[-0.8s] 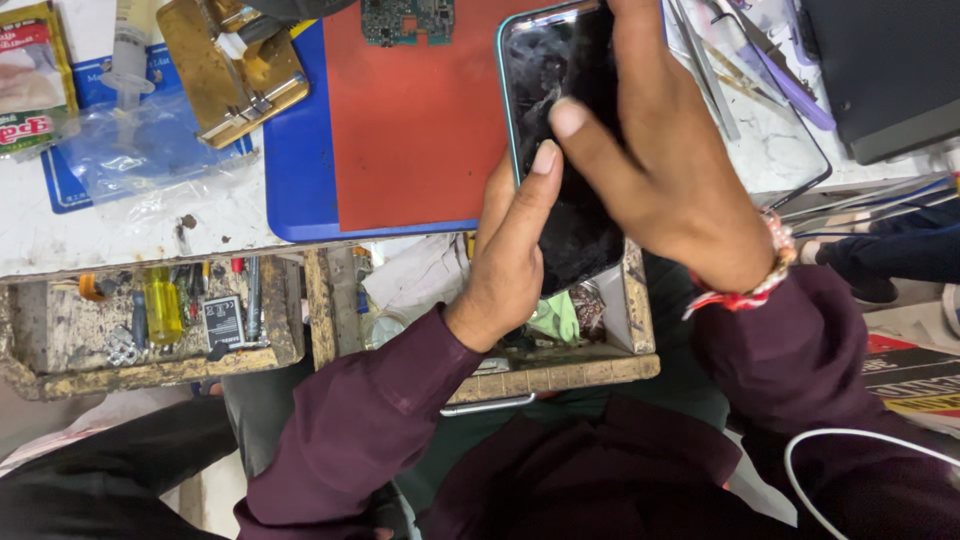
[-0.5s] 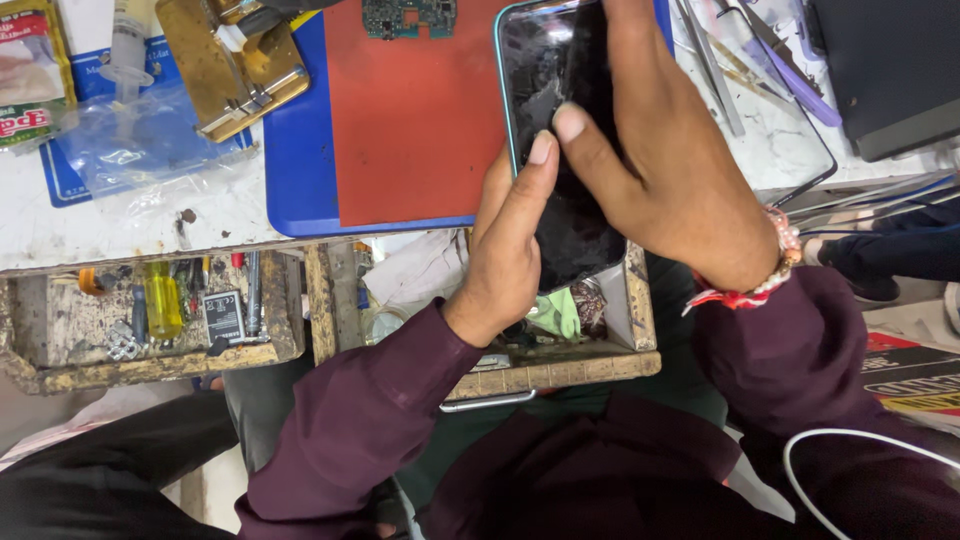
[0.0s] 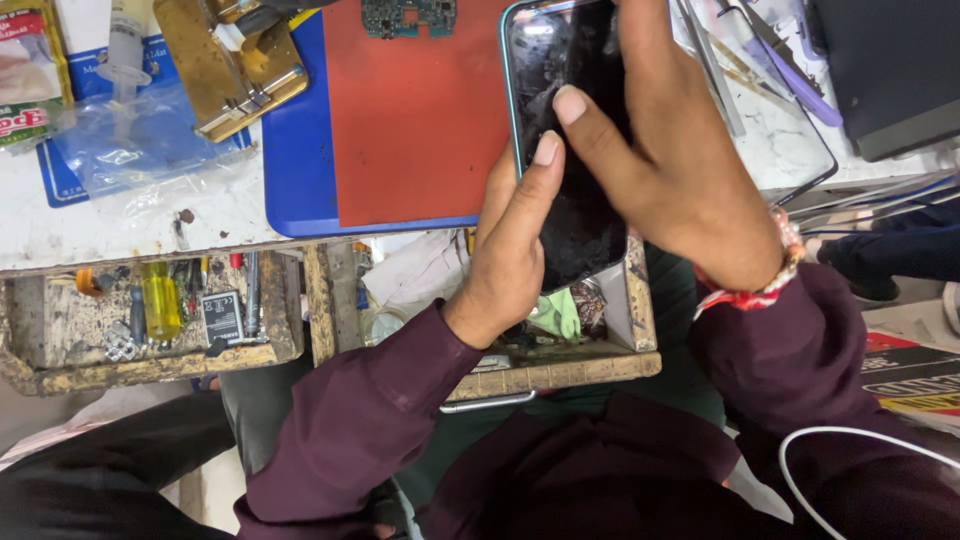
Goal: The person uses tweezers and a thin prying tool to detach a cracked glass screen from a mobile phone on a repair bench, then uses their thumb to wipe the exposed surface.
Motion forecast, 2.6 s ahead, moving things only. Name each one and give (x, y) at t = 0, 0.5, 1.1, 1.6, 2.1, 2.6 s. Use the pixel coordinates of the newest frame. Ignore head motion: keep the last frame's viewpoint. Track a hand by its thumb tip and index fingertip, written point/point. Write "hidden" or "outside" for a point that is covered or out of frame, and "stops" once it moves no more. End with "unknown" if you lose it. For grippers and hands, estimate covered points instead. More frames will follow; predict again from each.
left hand: (544, 144)/(590, 105) (552, 144)/(603, 111) (546, 140)/(587, 98) (556, 140)/(612, 116) (556, 148)/(606, 118) (557, 147)/(597, 106)
right hand: (587, 97)/outside (582, 69)/outside (572, 89)/outside (583, 67)/outside (586, 71)/outside (577, 72)/outside

